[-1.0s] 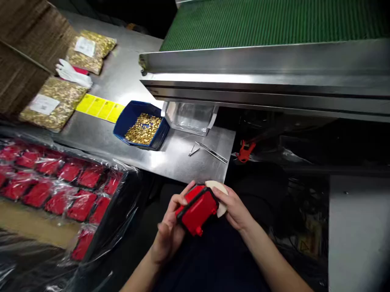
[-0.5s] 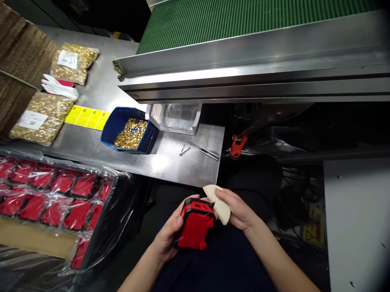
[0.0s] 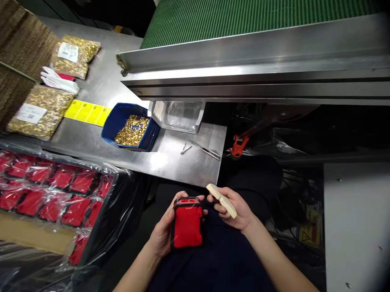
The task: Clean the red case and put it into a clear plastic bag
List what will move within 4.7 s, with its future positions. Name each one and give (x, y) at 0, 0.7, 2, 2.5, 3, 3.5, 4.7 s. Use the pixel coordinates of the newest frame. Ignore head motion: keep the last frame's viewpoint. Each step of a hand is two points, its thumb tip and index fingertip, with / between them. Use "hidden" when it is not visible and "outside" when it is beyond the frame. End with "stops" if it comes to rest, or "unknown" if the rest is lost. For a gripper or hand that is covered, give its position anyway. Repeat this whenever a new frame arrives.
beige half-round sponge: (222, 200) (222, 197) (205, 232) (208, 224) (200, 221) (206, 230) (206, 228)
left hand: (175, 208)/(186, 197) (178, 201)/(192, 195) (182, 199)/(197, 201) (184, 197)/(196, 201) (184, 197)/(196, 201) (184, 198)/(196, 201) (186, 197)/(198, 204)
right hand: (216, 189)/(211, 194) (219, 186)/(215, 191) (206, 238)/(208, 236) (203, 230)/(207, 230) (203, 229)/(207, 228) (206, 232)/(210, 233) (205, 235)/(212, 233)

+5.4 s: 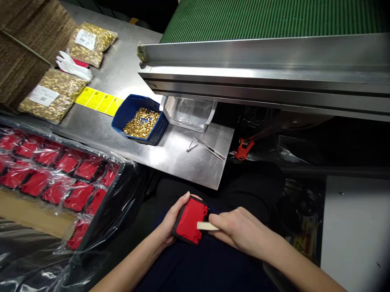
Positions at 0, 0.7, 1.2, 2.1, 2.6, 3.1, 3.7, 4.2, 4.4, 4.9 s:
red case with black trim: (191, 220) (191, 218) (190, 216) (192, 216) (192, 218) (190, 218) (190, 217) (192, 214) (190, 217) (178, 208)
beige half-round sponge: (208, 226) (207, 222) (199, 214) (204, 216) (206, 226) (210, 219) (208, 224) (202, 220) (207, 216) (176, 162)
left hand: (190, 191)/(201, 200) (189, 191)/(199, 199) (188, 191)/(197, 198) (188, 192)/(197, 199) (189, 192)/(198, 199) (189, 191)/(198, 199) (189, 190)/(199, 197) (189, 190)/(198, 198) (189, 190)/(197, 197) (173, 186)/(186, 188)
right hand: (207, 230)/(213, 230) (204, 221)/(208, 222) (203, 220)/(203, 218) (208, 222)/(211, 221) (209, 226)/(212, 225) (210, 225)/(213, 224) (209, 229)/(212, 228) (205, 223)/(208, 221) (205, 219)/(209, 219) (179, 163)/(182, 159)

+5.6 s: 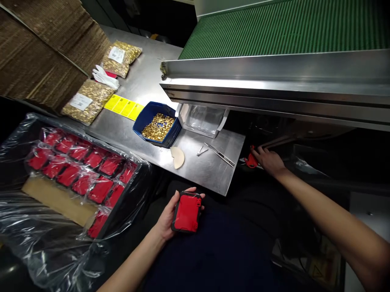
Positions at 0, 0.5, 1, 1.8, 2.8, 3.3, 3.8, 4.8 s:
red case with black trim: (187, 213) (171, 210) (177, 212) (183, 211) (207, 177) (200, 171) stops
orange air blow gun: (252, 160) (234, 216) (205, 218) (220, 215) (248, 157) (253, 155) stops
left hand: (180, 190)/(195, 189) (166, 192)/(175, 189) (176, 197)/(180, 192) (189, 225)/(189, 186) (206, 169)/(205, 162) (208, 126)/(208, 128) unknown
right hand: (259, 156)/(251, 149) (240, 209)/(230, 203) (213, 221)/(218, 217) (223, 224)/(235, 219) (257, 161)/(256, 149) (271, 187)/(269, 183) (272, 187)/(267, 185) (249, 183)/(245, 195)

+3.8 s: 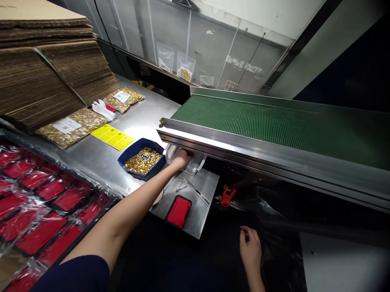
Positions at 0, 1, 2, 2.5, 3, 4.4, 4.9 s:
red case with black trim: (179, 212) (179, 212) (179, 212) (179, 212) (179, 212) (187, 212) (167, 245)
small clear plastic bag: hidden (223, 228) (235, 242) (237, 232) (231, 241) (147, 242) (158, 234)
right hand: (245, 231)/(241, 229) (222, 223)/(220, 237) (237, 245)/(233, 252) (247, 247)/(243, 255) (236, 246)/(247, 268) (185, 222)/(180, 224) (176, 260)/(172, 259)

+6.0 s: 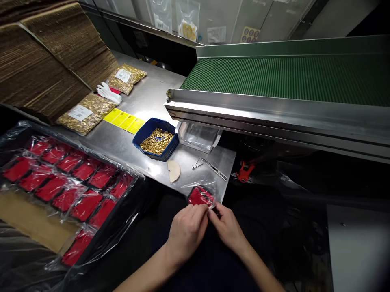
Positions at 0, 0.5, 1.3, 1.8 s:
red case with black trim: (201, 200) (215, 198) (208, 220) (200, 218)
small clear plastic bag: (202, 197) (215, 196) (212, 220) (202, 216)
left hand: (206, 214)/(210, 214) (202, 213)/(202, 217) (213, 238)/(214, 199) (201, 216)/(207, 199)
right hand: (208, 211)/(205, 212) (220, 203)/(216, 205) (219, 204)/(213, 222) (211, 226)/(208, 230)

